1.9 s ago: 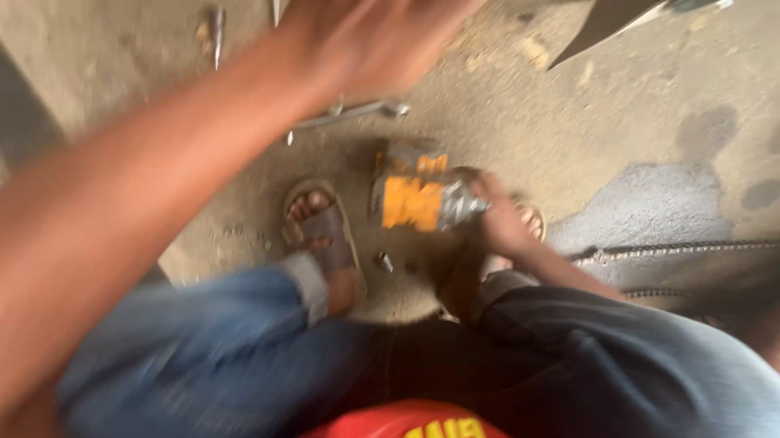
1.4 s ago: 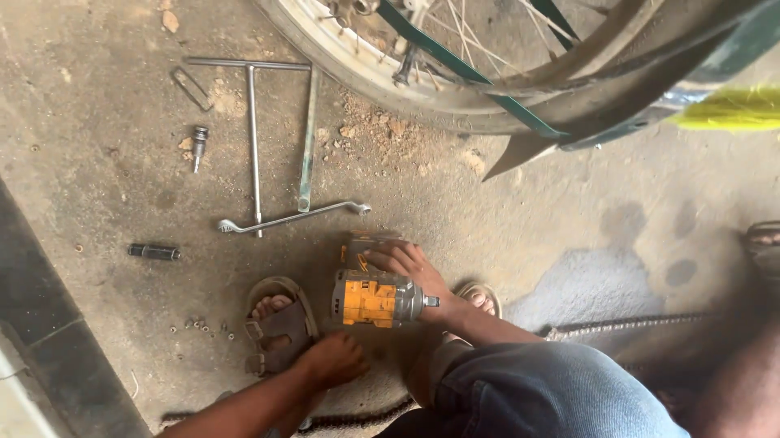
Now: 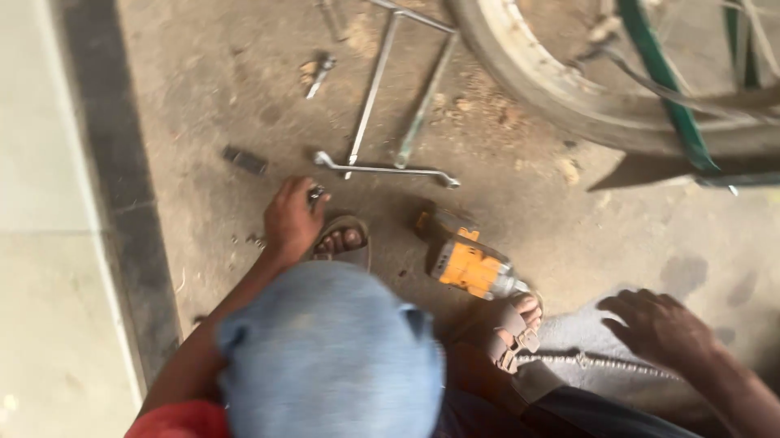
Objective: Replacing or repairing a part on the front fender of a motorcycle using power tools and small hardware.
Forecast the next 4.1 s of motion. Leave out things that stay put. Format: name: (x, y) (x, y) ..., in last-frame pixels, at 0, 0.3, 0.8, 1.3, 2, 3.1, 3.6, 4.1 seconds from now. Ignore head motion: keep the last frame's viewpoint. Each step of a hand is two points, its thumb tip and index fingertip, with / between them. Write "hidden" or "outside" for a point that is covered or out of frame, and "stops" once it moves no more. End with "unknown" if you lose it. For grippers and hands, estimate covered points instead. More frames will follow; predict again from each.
orange cordless impact wrench: (469, 262) (469, 262) (469, 262) (493, 225) (579, 262) outside outside outside
small silver socket: (316, 195) (330, 174) stops
socket adapter with screwdriver bit: (321, 75) (321, 75) (362, 110) (424, 179) (511, 198) outside outside outside
left hand: (325, 197)/(309, 182) (335, 153)/(313, 129) (364, 116)/(359, 107) (424, 173)/(410, 157) (492, 203)/(485, 204) outside outside outside
right hand: (600, 321)/(591, 301) (595, 277)/(596, 255) (513, 307)/(515, 270) (448, 238)/(463, 201) (539, 300)/(521, 292) (705, 319)/(721, 258) (679, 239)/(722, 217) outside

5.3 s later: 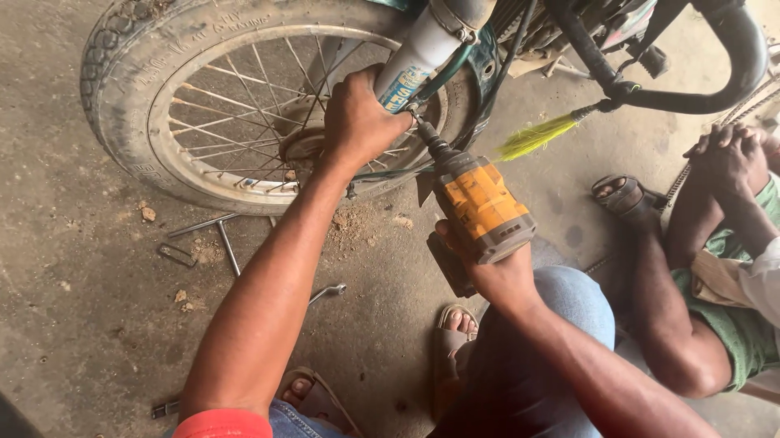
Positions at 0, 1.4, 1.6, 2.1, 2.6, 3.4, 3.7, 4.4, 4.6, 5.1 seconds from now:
orange cordless impact wrench: (478, 213) (478, 214) (486, 219) (476, 240) (501, 198) (509, 194) (510, 201) (498, 207) (494, 209) (504, 214)
socket adapter with screwdriver bit: (427, 130) (436, 130) (440, 129) (428, 143) (444, 139) (461, 125) (465, 132) (452, 132) (451, 144) (459, 143)
left hand: (407, 115)/(395, 90) (407, 115)/(408, 89) (395, 98)/(404, 94) (392, 76)/(414, 86) (394, 100)/(410, 97) (421, 77)/(443, 81) (421, 81)/(439, 81) (391, 93)/(408, 99) (404, 103)/(417, 113) (410, 92)/(428, 107)
right hand: (440, 228)/(451, 203) (441, 230)/(452, 216) (450, 234)/(460, 221) (460, 267)/(436, 241) (462, 218)/(461, 185) (474, 214)/(474, 195) (473, 220)/(474, 197) (464, 226)/(464, 203) (458, 225)/(458, 192) (463, 232)/(466, 196)

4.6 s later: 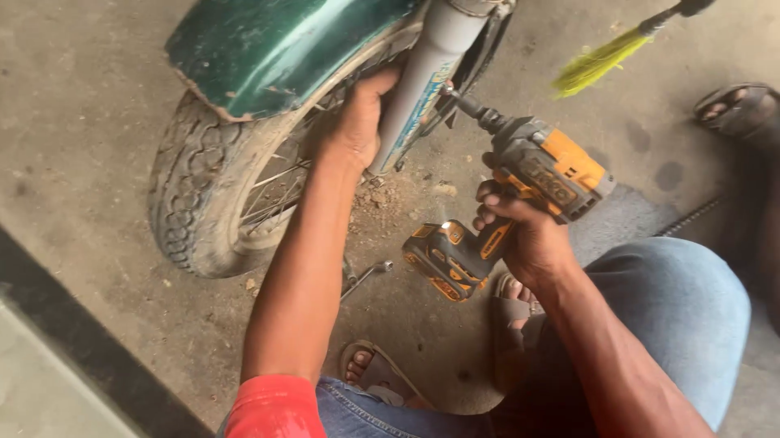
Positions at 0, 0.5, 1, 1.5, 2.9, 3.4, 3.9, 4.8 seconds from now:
orange cordless impact wrench: (536, 176) (537, 175) (566, 189) (604, 189) (600, 193) (577, 197) (613, 231) (622, 136)
socket adapter with screwdriver bit: (469, 107) (475, 105) hidden hidden hidden (485, 101) (513, 116) hidden
T-handle socket wrench: (368, 296) (368, 296) (368, 296) (368, 296) (191, 304) hidden hidden (314, 262)
left hand: (406, 70)/(429, 75) (404, 57)/(434, 68) (419, 126)/(407, 147) (323, 276)/(309, 281) (63, 319)/(50, 313) unknown
right hand: (491, 203)/(489, 162) (495, 213)/(496, 166) (504, 217)/(507, 171) (522, 209)/(524, 163) (522, 206)/(523, 166) (501, 227)/(498, 170) (533, 214)/(537, 192) (569, 176)/(591, 177)

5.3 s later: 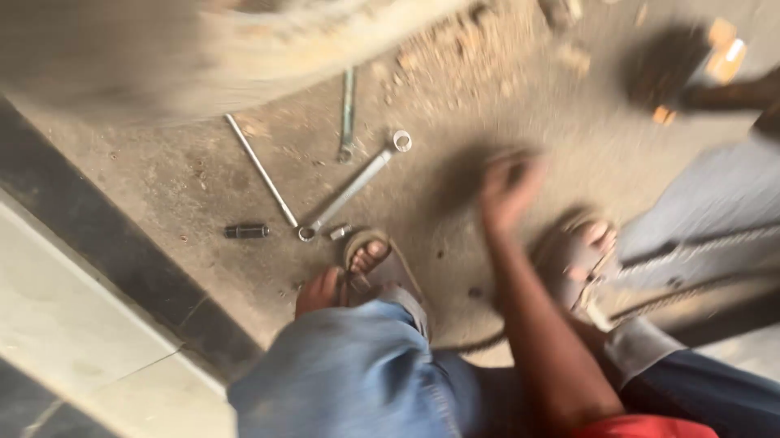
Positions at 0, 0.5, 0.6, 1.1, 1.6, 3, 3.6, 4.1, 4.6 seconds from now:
small metal bolt: hidden hidden (472, 194) (454, 217) (447, 221) hidden hidden (721, 18) outside
small hex nut: hidden hidden hidden hidden hidden hidden (416, 130) (573, 39) outside
left hand: (343, 286)/(335, 268) (347, 332)/(341, 326) (328, 323)/(317, 318) (321, 309)/(317, 309) (336, 310)/(329, 307) (296, 270)/(289, 271) (429, 141)/(425, 112) outside unknown
right hand: (501, 157)/(510, 146) (437, 220)/(429, 215) (449, 202)/(455, 198) (435, 216)/(430, 214) (430, 224)/(427, 221) (397, 200)/(397, 201) (408, 106)/(387, 112) (721, 22)/outside outside

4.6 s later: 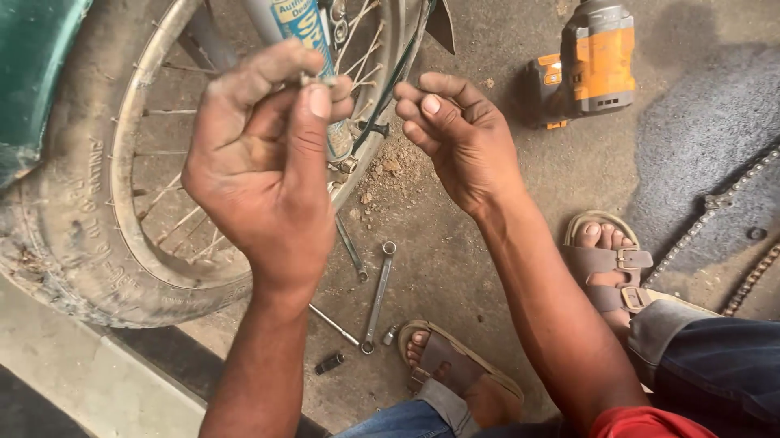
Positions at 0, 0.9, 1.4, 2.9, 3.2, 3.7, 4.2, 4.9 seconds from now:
small metal bolt: (420, 97) (405, 113) (386, 122) (379, 126) (377, 145) (385, 127) (394, 109) (352, 21)
small hex nut: (312, 80) (336, 115) (374, 130) (378, 140) (366, 146) (365, 133) (271, 111) (255, 30)
left hand: (310, 83)/(295, 65) (352, 123)/(349, 102) (380, 135)/(372, 92) (383, 153)/(381, 123) (371, 156)/(387, 152) (353, 151)/(372, 146) (267, 119)/(281, 117) (259, 49)/(257, 35)
right hand: (431, 99)/(424, 83) (411, 119)/(394, 97) (398, 122)/(395, 106) (394, 135)/(390, 113) (391, 162)/(379, 138) (348, 181)/(371, 165) (386, 131)/(400, 104) (358, 40)/(366, 17)

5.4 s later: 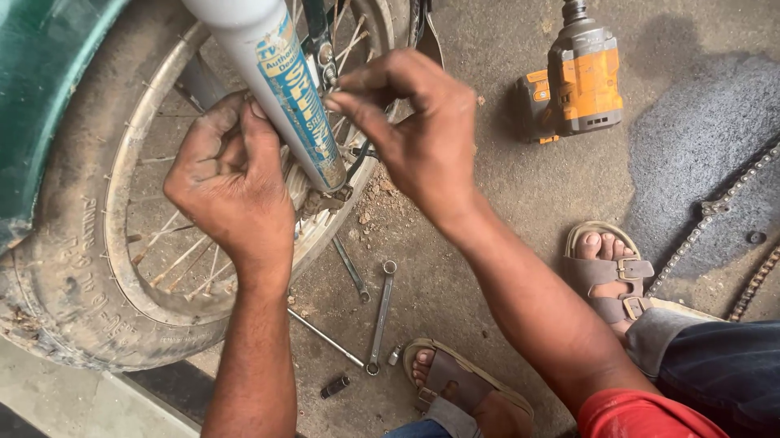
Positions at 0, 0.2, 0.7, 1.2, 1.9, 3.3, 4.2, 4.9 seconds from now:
small metal bolt: (330, 89) (334, 85) (345, 86) (347, 94) (397, 37) hidden hidden hidden
small hex nut: (250, 100) (247, 108) (358, 157) (347, 159) (329, 163) hidden hidden hidden
left hand: (257, 110)/(255, 96) (242, 123)/(252, 116) (361, 160)/(350, 149) (277, 146)/(256, 108) (334, 169)/(330, 158) (312, 174)/(265, 159) (313, 163)/(235, 157) (324, 160)/(260, 169)
right hand: (338, 95)/(352, 87) (338, 98)/(348, 82) (363, 90)/(354, 71) (358, 106)/(349, 85) (415, 35)/(386, 41) (264, 107)/(266, 145) (380, 181)/(367, 143) (282, 66)/(308, 92)

